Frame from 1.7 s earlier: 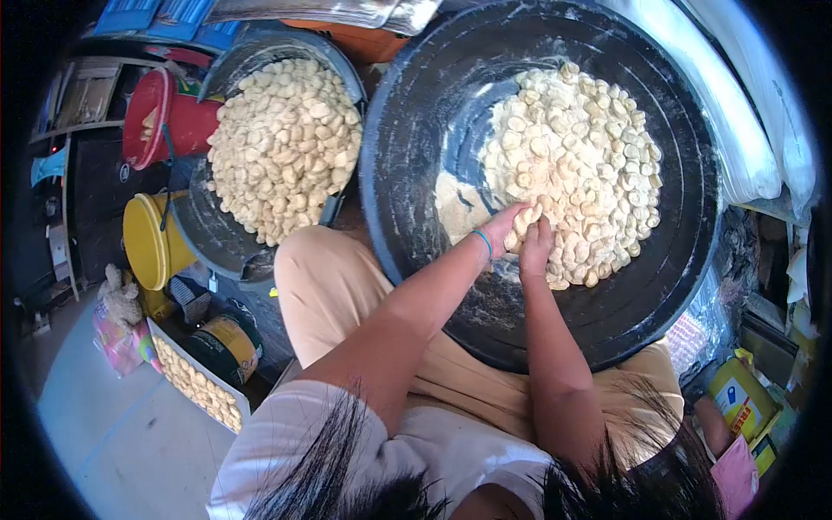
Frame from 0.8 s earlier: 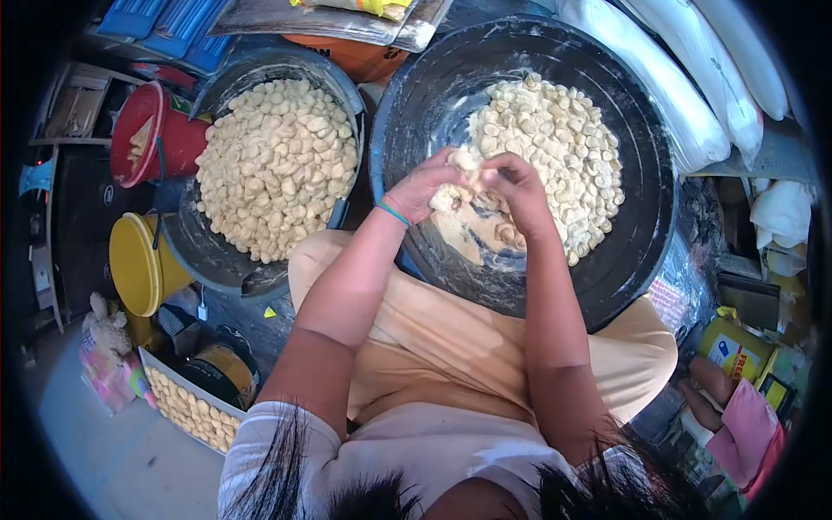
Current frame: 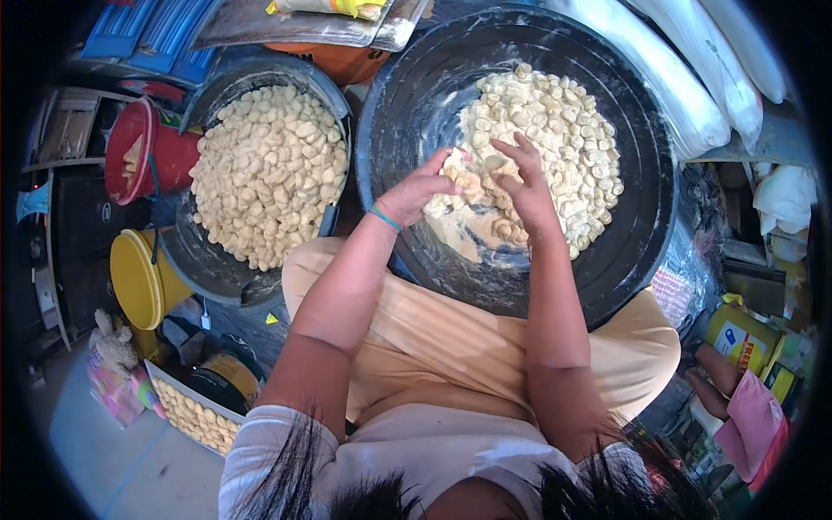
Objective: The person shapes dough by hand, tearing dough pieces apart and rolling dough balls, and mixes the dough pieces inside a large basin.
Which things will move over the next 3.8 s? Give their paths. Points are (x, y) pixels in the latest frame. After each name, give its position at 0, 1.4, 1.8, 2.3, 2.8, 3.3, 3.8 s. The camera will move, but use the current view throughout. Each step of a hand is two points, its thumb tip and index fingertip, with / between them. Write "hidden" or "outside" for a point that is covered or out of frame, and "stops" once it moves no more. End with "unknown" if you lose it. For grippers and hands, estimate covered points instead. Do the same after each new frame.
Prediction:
clump of dough pieces: (462, 179) (450, 182) (456, 181) (460, 175) (426, 159) (437, 166) (462, 170)
left hand: (458, 191)/(469, 152) (448, 183)/(456, 153) (458, 189)/(463, 162) (464, 177)/(461, 161) (432, 147)/(432, 136) (439, 152)/(443, 146) (457, 161)/(457, 157)
right hand: (500, 164)/(502, 144) (458, 198)/(460, 171) (482, 175)/(484, 169) (518, 164)/(522, 154) (468, 210)/(469, 180) (464, 169)/(471, 150) (473, 170)/(469, 151)

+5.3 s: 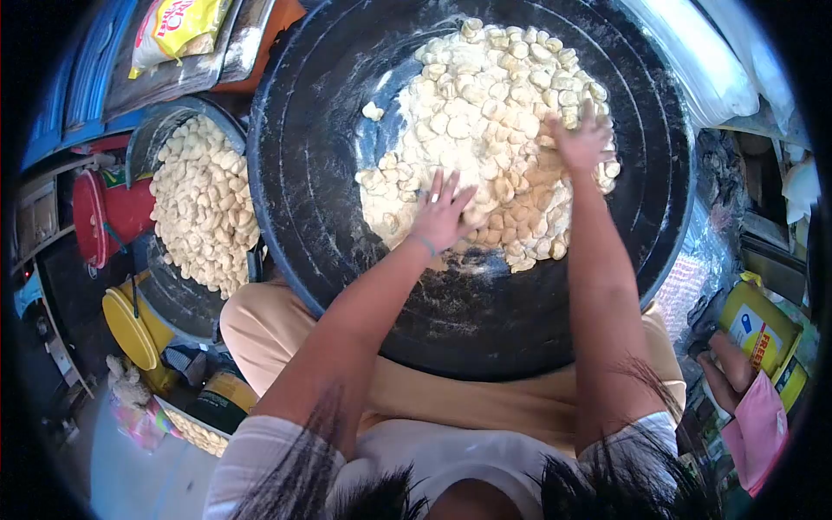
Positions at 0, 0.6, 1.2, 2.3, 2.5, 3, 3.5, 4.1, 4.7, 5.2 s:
handful of dough pieces: hidden hidden hidden (401, 215) (390, 205) (393, 193) (372, 204) hidden hidden hidden
small lump of dough: hidden hidden hidden hidden hidden hidden hidden hidden (495, 140) (482, 162)
left hand: (476, 224)/(470, 187) (429, 239)/(428, 228) (370, 184)/(373, 158) (413, 208)/(395, 176) (394, 181)/(385, 177) (392, 204)/(401, 186) (387, 223)/(391, 196) (287, 177)/(278, 143) stops
right hand: (553, 120)/(590, 109) (433, 213)/(429, 200) (443, 166)/(445, 146) (419, 198)/(413, 220) (389, 190)/(408, 178) (395, 187)/(401, 180) (425, 187)/(417, 176) (428, 164)/(428, 143) (494, 151)/(501, 122) (474, 169)/(475, 150)

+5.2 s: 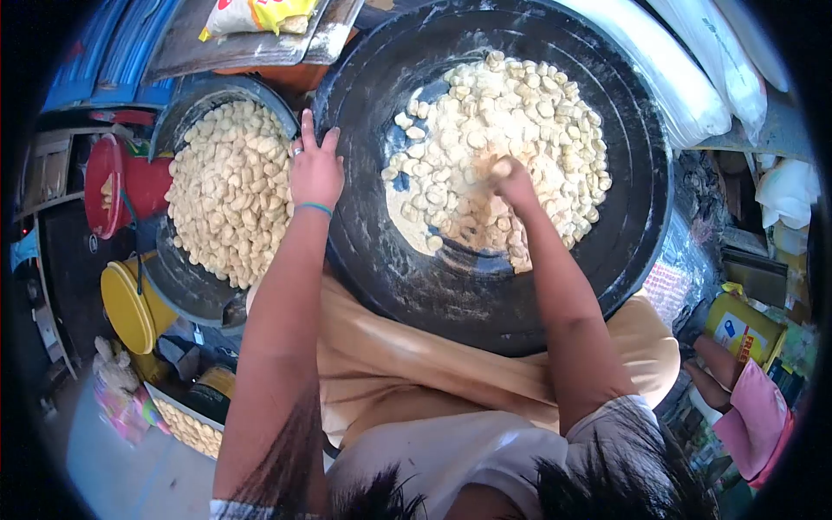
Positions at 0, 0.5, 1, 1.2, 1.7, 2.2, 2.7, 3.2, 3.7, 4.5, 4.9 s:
small lump of dough: (501, 169) (420, 204) (447, 180) (449, 186) (424, 203) (434, 198) hidden hidden hidden hidden hidden
small lump of dough: hidden hidden hidden hidden hidden hidden (438, 208) (448, 185) (435, 190) (395, 160) (372, 163)
left hand: (338, 158)/(334, 132) (407, 189)/(409, 183) (443, 188)/(454, 176) (448, 193)/(450, 186) (433, 174)/(441, 193) (440, 208)/(436, 196) (440, 186)/(449, 178) (435, 188)/(443, 174) (442, 202)/(440, 195) (407, 163)/(397, 151) (386, 162)/(384, 156)
right hand: (494, 174)/(495, 160) (421, 224)/(421, 196) (444, 184)/(450, 167) (472, 166)/(478, 163) (456, 199)/(456, 194) (475, 189)/(480, 170) (436, 219)/(448, 175) (473, 176)/(489, 159) (459, 181)/(464, 171) (397, 174)/(399, 156) (443, 175)/(438, 160)

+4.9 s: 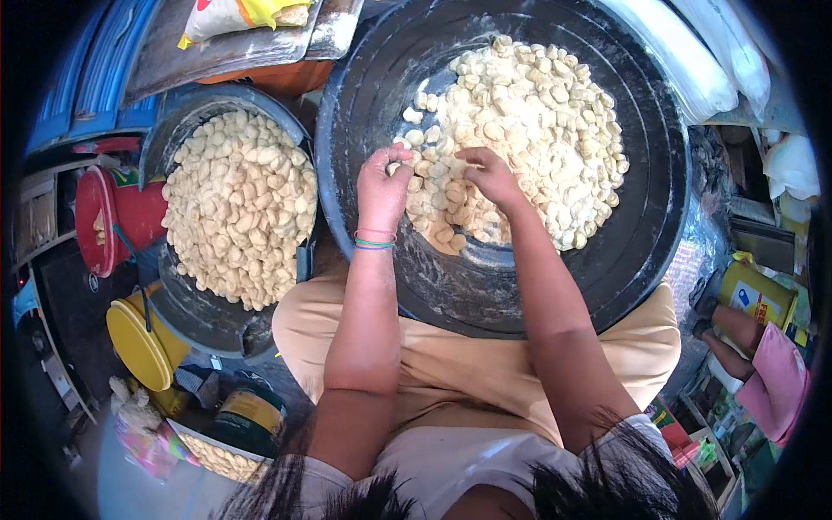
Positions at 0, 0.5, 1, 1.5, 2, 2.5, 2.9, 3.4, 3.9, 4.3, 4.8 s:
left hand: (409, 164)/(406, 158) (424, 156)/(420, 152) (439, 167)/(434, 162) (454, 176)/(447, 171) (439, 161)/(440, 161) (436, 168)/(437, 169) (444, 168)/(436, 167) (431, 166)/(424, 164) (439, 158)/(433, 155) (451, 158)/(442, 157) (457, 166)/(447, 162)
right hand: (467, 172)/(459, 156) (457, 249)/(444, 231) (500, 192)/(506, 168) (533, 172)/(536, 157) (488, 175)/(490, 151) (528, 144)/(547, 129) (465, 252)/(452, 226) (444, 252)/(438, 224) (453, 170)/(431, 169) (562, 195)/(583, 187) (543, 214)/(566, 203)

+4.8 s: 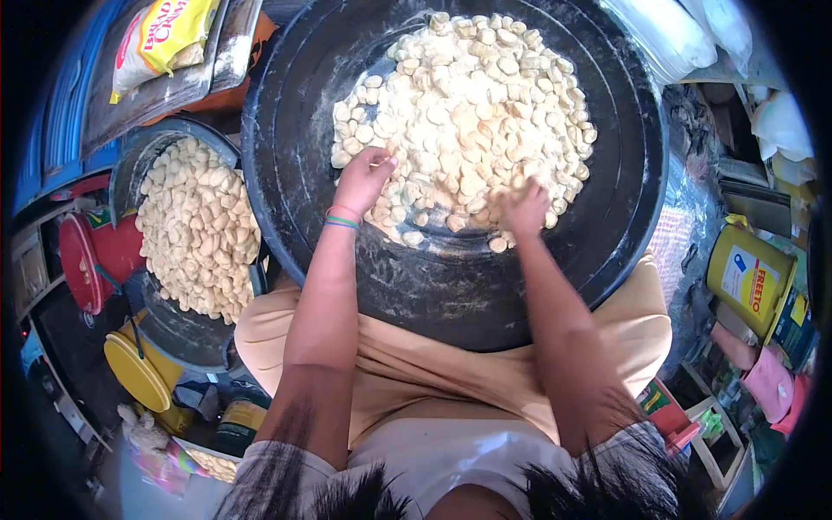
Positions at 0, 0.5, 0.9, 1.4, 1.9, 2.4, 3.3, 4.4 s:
clump of dough pieces: hidden hidden (420, 205) (375, 270) (383, 226) (362, 212) (371, 221) (374, 201)
left hand: (394, 161)/(386, 157) (397, 163)/(388, 159) (419, 174)/(424, 174) (366, 267)/(390, 229) (374, 217)/(398, 182) (359, 195)/(376, 183) (370, 198)/(388, 182) (376, 200)/(373, 169)
right hand: (504, 196)/(529, 181) (474, 207)/(495, 185) (423, 213)/(419, 186) (388, 276)/(388, 243) (432, 210)/(432, 184) (458, 197)/(459, 168) (439, 172)/(444, 156) (401, 196)/(409, 169)

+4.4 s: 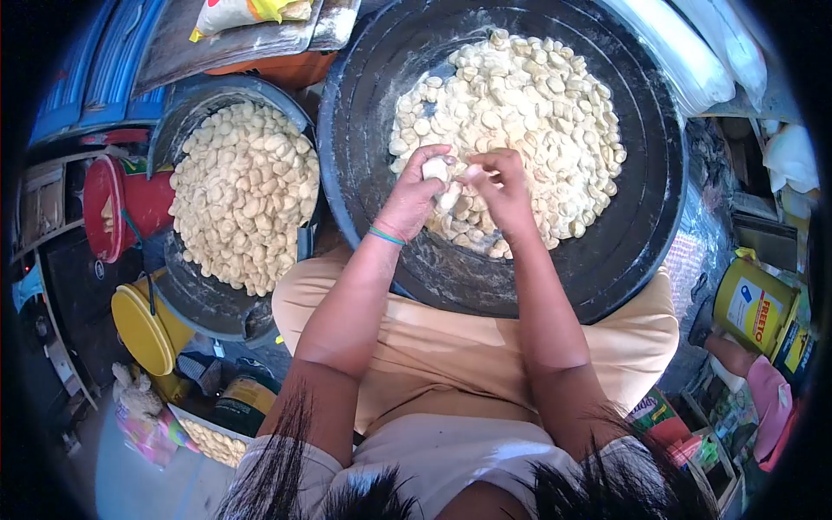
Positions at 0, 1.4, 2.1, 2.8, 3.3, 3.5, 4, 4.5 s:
clump of dough pieces: hidden hidden hidden (432, 201) (430, 179) (427, 179) (421, 178) (442, 172)
left hand: (446, 176)/(446, 150) (453, 194)/(452, 190) (459, 195)/(453, 190) (442, 173)/(444, 167) (427, 158)/(439, 153) (420, 153)/(435, 150) (412, 145)/(431, 152) (444, 173)/(441, 159)
right hand: (469, 177)/(478, 154) (524, 202)/(542, 197) (489, 230)/(510, 227) (472, 153)/(477, 145) (458, 162)/(461, 153) (457, 161)/(459, 150) (467, 151)/(470, 134) (441, 179)/(441, 160)

